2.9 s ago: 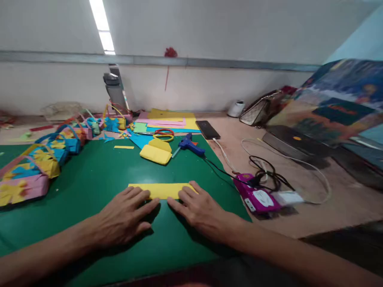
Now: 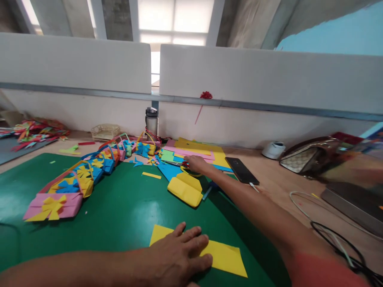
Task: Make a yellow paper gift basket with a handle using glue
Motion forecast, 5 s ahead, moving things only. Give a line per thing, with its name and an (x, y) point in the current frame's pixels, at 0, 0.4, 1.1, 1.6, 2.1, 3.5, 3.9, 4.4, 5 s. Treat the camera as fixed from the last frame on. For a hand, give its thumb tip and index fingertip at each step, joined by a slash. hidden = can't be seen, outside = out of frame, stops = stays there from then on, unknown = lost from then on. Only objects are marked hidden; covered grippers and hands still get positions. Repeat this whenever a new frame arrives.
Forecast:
scissors with red and yellow handles: (185, 165) (186, 163) (190, 213) (210, 229) (244, 270) outside outside outside outside
yellow paper strip: (199, 250) (198, 250) (198, 261) (198, 261) (198, 261) (187, 248) (174, 256) (165, 256) (165, 256)
left hand: outside/(215, 259) outside/(215, 259) (205, 238)/(210, 237) (207, 249)/(207, 258) outside (210, 272)/(214, 252) (190, 273)/(195, 259) (182, 272)/(189, 257) (182, 261)/(191, 260)
right hand: (185, 167)/(184, 162) (186, 161)/(185, 155) (199, 203)/(194, 183) (219, 226)/(204, 205) (222, 213)/(212, 202) (290, 279)/outside outside (255, 282)/outside outside

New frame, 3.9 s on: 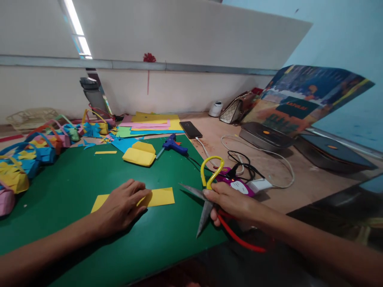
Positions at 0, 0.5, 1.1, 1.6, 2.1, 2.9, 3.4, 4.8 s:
scissors with red and yellow handles: (211, 199) (196, 198) (192, 203) (189, 198) (189, 199) (191, 200) (187, 200) (174, 201)
yellow paper strip: (135, 200) (126, 203) (127, 203) (126, 205) (126, 207) (126, 207) (126, 207) (129, 206)
left hand: (145, 204)/(150, 195) (137, 205)/(144, 196) (138, 199)/(147, 197) (145, 204)/(151, 198) (141, 200)/(154, 195) (142, 201)/(154, 196) (141, 201)/(154, 196) (140, 198)/(153, 193)
right hand: (201, 192)/(209, 199) (189, 191)/(193, 200) (185, 200)/(193, 209) (183, 196)/(188, 200) (183, 196)/(189, 199) (183, 198)/(191, 202) (180, 198)/(187, 202) (169, 199)/(174, 204)

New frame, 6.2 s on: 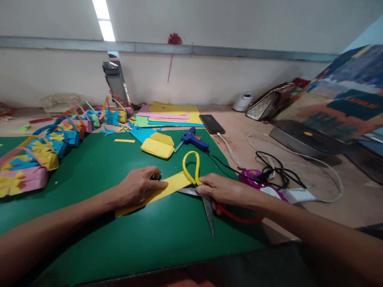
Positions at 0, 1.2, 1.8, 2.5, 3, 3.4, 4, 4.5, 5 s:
scissors with red and yellow handles: (203, 191) (194, 196) (191, 198) (190, 193) (195, 189) (191, 189) (193, 192) (187, 194) (184, 199)
yellow paper strip: (157, 191) (155, 191) (156, 191) (159, 188) (164, 186) stops
left hand: (158, 187)/(168, 185) (157, 187)/(167, 185) (158, 186)/(167, 184) (161, 182)/(167, 180) (156, 185)/(165, 180) (151, 192)/(161, 186) stops
right hand: (195, 190)/(203, 193) (189, 194)/(194, 200) (184, 196)/(190, 201) (185, 192)/(189, 196) (190, 187)/(194, 189) (188, 188)/(193, 191) (186, 191)/(194, 194) (183, 193)/(189, 197) (179, 196)/(185, 202)

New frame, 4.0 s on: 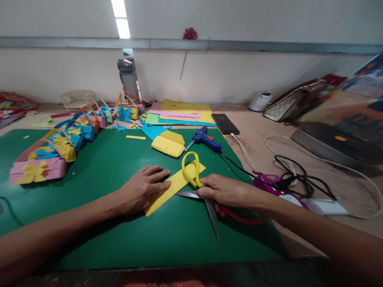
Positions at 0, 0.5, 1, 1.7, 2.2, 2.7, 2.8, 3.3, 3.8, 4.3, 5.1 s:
scissors with red and yellow handles: (204, 194) (198, 196) (195, 200) (189, 201) (190, 202) (189, 202) (187, 203) (187, 204) (184, 207) (179, 209) (123, 153)
left hand: (161, 191)/(171, 184) (161, 190)/(170, 184) (163, 189)/(171, 183) (162, 190)/(170, 186) (143, 187)/(156, 178) (137, 211)/(152, 197) (137, 211)/(152, 197) (137, 209)/(151, 199) (136, 208)/(151, 198) (137, 207)/(151, 199) (144, 198)/(150, 189)
right hand: (197, 192)/(205, 196) (194, 194)/(200, 199) (189, 197)/(195, 203) (186, 201)/(188, 206) (185, 200)/(190, 207) (182, 200)/(189, 206) (182, 200)/(188, 206) (180, 202)/(187, 208) (176, 205)/(183, 210) (173, 210)/(180, 215) (112, 143)/(111, 146)

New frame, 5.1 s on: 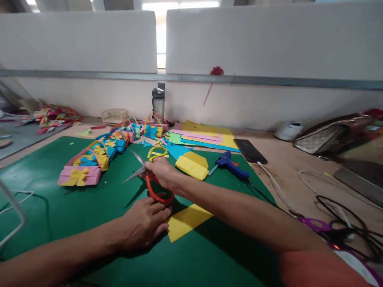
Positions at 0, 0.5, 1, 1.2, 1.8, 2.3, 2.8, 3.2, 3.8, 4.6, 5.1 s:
scissors with red and yellow handles: (148, 170) (133, 166) stops
yellow paper strip: (191, 218) (189, 221) (200, 213) (197, 203) (198, 204) (198, 200) (198, 210) (196, 220) (195, 213) (193, 217) (190, 218)
left hand: (168, 223)/(173, 213) (142, 190)/(135, 195) (194, 229)/(202, 216) (187, 208)/(199, 210) (183, 200)/(192, 204) (186, 193)/(189, 187) (186, 218)/(189, 211) (191, 229)/(188, 224) (191, 220)/(199, 206) (191, 220)/(190, 225) (190, 218)/(188, 228)
right hand: (142, 160)/(141, 163) (136, 166)/(137, 158) (237, 189)/(229, 175) (233, 195)/(222, 184) (233, 199)/(228, 202) (240, 197)/(236, 204) (236, 218)/(227, 221) (225, 228)/(225, 237) (226, 216)/(220, 223) (220, 226)/(217, 233) (216, 225)/(217, 230)

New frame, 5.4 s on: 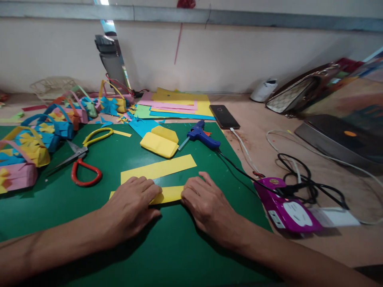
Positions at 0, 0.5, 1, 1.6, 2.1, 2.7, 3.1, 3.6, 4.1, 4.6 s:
left hand: (157, 205)/(157, 201) (160, 197)/(156, 206) (159, 191)/(155, 201) (160, 189)/(155, 198) stops
right hand: (188, 196)/(186, 204) (183, 196)/(187, 203) (189, 189)/(194, 198) (189, 189)/(193, 196) (191, 187)/(192, 195) (191, 188)/(192, 194) (194, 189)/(193, 195) (193, 189)/(192, 193) (194, 189)/(192, 193) (192, 189)/(186, 190)

